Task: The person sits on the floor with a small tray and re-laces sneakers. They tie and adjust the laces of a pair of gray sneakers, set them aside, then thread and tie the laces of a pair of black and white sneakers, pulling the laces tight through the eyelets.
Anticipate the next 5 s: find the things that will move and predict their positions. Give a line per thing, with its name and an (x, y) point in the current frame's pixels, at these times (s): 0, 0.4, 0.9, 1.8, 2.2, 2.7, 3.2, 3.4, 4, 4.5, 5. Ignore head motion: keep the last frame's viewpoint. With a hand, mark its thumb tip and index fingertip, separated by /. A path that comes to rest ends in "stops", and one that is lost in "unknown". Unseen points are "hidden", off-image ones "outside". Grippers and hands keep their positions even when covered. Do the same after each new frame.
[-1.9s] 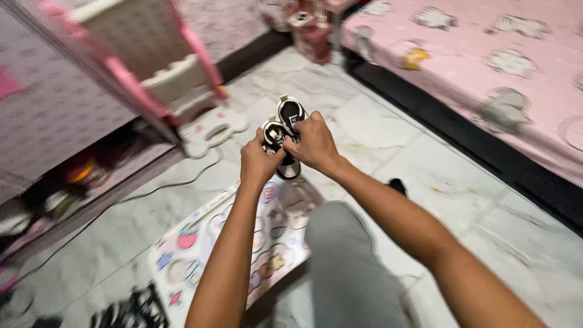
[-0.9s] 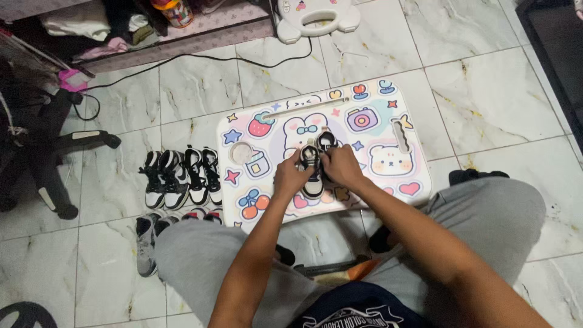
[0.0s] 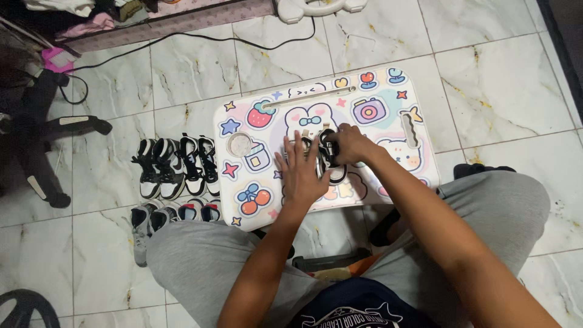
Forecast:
small black and white sneaker: (310, 157) (308, 153) (304, 164) (301, 164) stops
cream shoelace: hidden hidden hidden hidden (305, 134) (295, 121) (297, 134) (295, 136) (292, 139) (299, 129) (298, 127)
left hand: (329, 172)/(314, 140) (330, 172)/(312, 142) (300, 161)/(285, 144) (303, 165)/(290, 158) (303, 163)/(291, 158) (303, 159)/(286, 148) (291, 139)/(293, 133) (284, 139)/(287, 134) (288, 137)/(287, 122) (290, 143)/(289, 130) (315, 141)/(316, 150)
right hand: (337, 162)/(328, 141) (334, 158)/(329, 148) (311, 140)/(307, 136) (302, 142)/(306, 140) (307, 131)/(308, 129) (307, 119)/(305, 119) (309, 133)/(308, 134) (310, 136)/(308, 133) (288, 156)/(282, 143) (310, 111)/(307, 124) (299, 127)/(296, 123)

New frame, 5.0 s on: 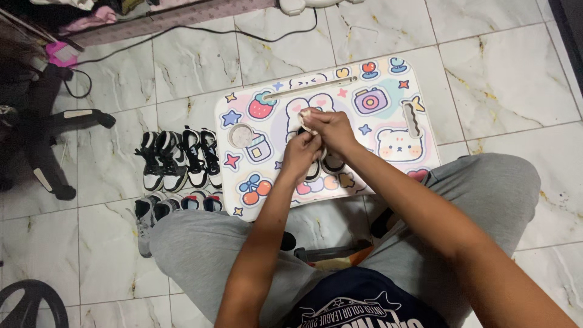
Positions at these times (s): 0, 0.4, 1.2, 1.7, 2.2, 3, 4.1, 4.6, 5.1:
small black and white sneaker: (310, 159) (310, 159) (310, 159) (310, 159) (311, 153) (317, 146) (329, 153) (344, 165) (344, 165)
small black and white sneaker: (332, 153) (332, 153) (332, 153) (332, 153) (337, 146) (343, 140) (343, 140) (356, 143) (359, 139)
cream shoelace: (305, 121) (304, 132) (301, 134) (306, 131) (309, 133) (314, 135) stops
left hand: (322, 135)/(323, 144) (318, 147)/(302, 116) (299, 137)/(298, 126) (307, 135)/(305, 129) (312, 131)/(309, 133) (313, 129)/(296, 116) (302, 148)/(295, 135) (317, 144)/(307, 127) (317, 147)/(318, 140)
right hand: (307, 120)/(304, 116) (304, 130)/(305, 127) (312, 136)/(309, 132) (313, 139)/(317, 138) (327, 135)/(326, 130) (329, 143)/(328, 139) (328, 147)/(348, 130) (356, 139)/(346, 127) (301, 162)/(302, 130)

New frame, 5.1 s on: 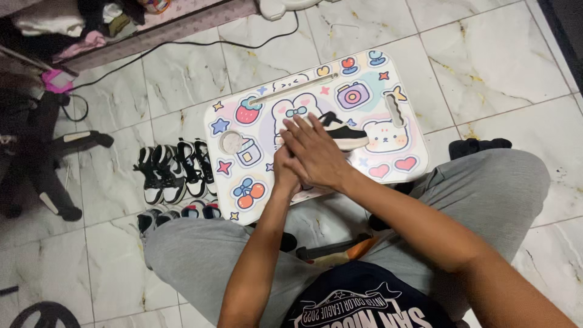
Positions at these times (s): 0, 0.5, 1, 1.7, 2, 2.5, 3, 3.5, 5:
small black and white sneaker: (335, 134) (309, 127) (310, 137) (301, 122) (293, 115) (311, 136) (337, 111) (372, 75) (379, 75)
left hand: (304, 146)/(304, 139) (286, 141)/(289, 130) (289, 141)/(286, 119) (321, 146)/(304, 133) (308, 141)/(301, 126) (308, 164)/(305, 139) (347, 147)/(323, 108) (383, 109)/(366, 80) (273, 151)/(264, 138)
right hand: (285, 161)/(283, 131) (328, 130)/(337, 118) (313, 155)/(319, 119) (302, 146)/(324, 114) (307, 162)/(301, 131) (326, 118)/(330, 96) (336, 138)/(352, 98) (380, 112)/(381, 73) (318, 156)/(325, 135)

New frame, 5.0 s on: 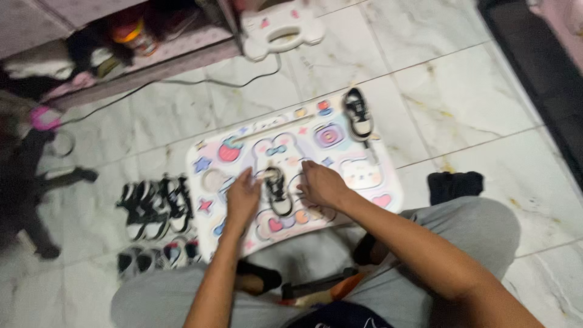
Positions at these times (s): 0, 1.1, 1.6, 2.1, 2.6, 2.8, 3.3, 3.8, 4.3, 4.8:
small black and white sneaker: (278, 190) (274, 178) (266, 179) (281, 176) (270, 173) (260, 172) (266, 180) (262, 183) (265, 169) (268, 166)
cream shoelace: (271, 175) (263, 165) hidden hidden hidden hidden (246, 171) hidden hidden hidden
left hand: (258, 182)/(250, 169) (262, 187)/(258, 184) (261, 184)/(265, 176) (270, 191)/(270, 178) (262, 185)/(262, 173) (248, 184)/(249, 172) (252, 191)/(248, 170) (288, 195)/(267, 166) (243, 168)/(222, 158) (278, 190)/(266, 170)
right hand: (300, 188)/(308, 168) (303, 190)/(294, 166) (294, 175)/(284, 152) (262, 207)/(256, 175) (273, 204)/(267, 177) (289, 179)/(292, 151) (293, 200)/(285, 163) (277, 199)/(275, 166) (280, 189)/(283, 159) (274, 215)/(262, 188)

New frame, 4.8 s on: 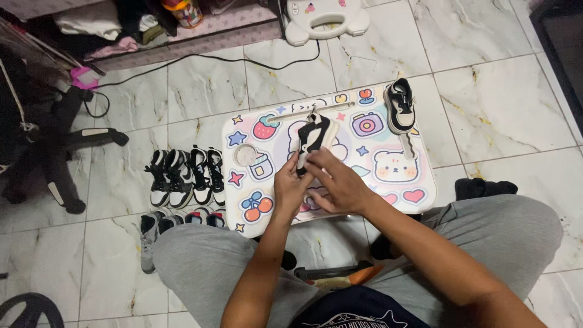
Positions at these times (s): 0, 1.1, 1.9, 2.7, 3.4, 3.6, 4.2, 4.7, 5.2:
small black and white sneaker: (314, 141) (297, 137) (312, 154) (310, 152) (319, 159) stops
cream shoelace: hidden (295, 114) (309, 136) (306, 134) (315, 126) (312, 128) (311, 129) (299, 159) (313, 158)
left hand: (316, 168)/(304, 146) (302, 163)/(284, 143) (320, 181)/(300, 158) (297, 136)/(295, 123) (307, 126)/(309, 119) (300, 122)/(300, 114) (191, 133)/(198, 130) (285, 147)/(290, 146) (310, 160)/(312, 156)
right hand: (312, 192)/(307, 163) (320, 152)/(326, 135) (322, 176)/(318, 151) (336, 167)/(334, 148) (319, 133)/(312, 119) (316, 139)/(312, 134) (346, 127)/(344, 130) (315, 165)/(306, 152) (317, 147)/(314, 149)

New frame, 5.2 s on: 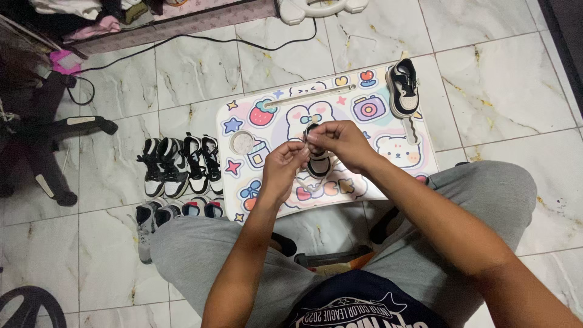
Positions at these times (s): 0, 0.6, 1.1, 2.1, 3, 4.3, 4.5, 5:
cream shoelace: (308, 149) (305, 147) (300, 149) (308, 143) (294, 145) (300, 147) (298, 146) (295, 144)
left hand: (306, 151)/(307, 147) (293, 145)/(301, 138) (293, 141)/(299, 136) (304, 145)/(316, 147) (256, 134)/(265, 128) (286, 140)/(290, 143) (276, 138)/(280, 142) (282, 142)/(295, 139)
right hand: (312, 138)/(309, 139) (307, 141)/(306, 146) (303, 148)/(306, 152) (314, 144)/(313, 147) (312, 150)/(309, 151) stops

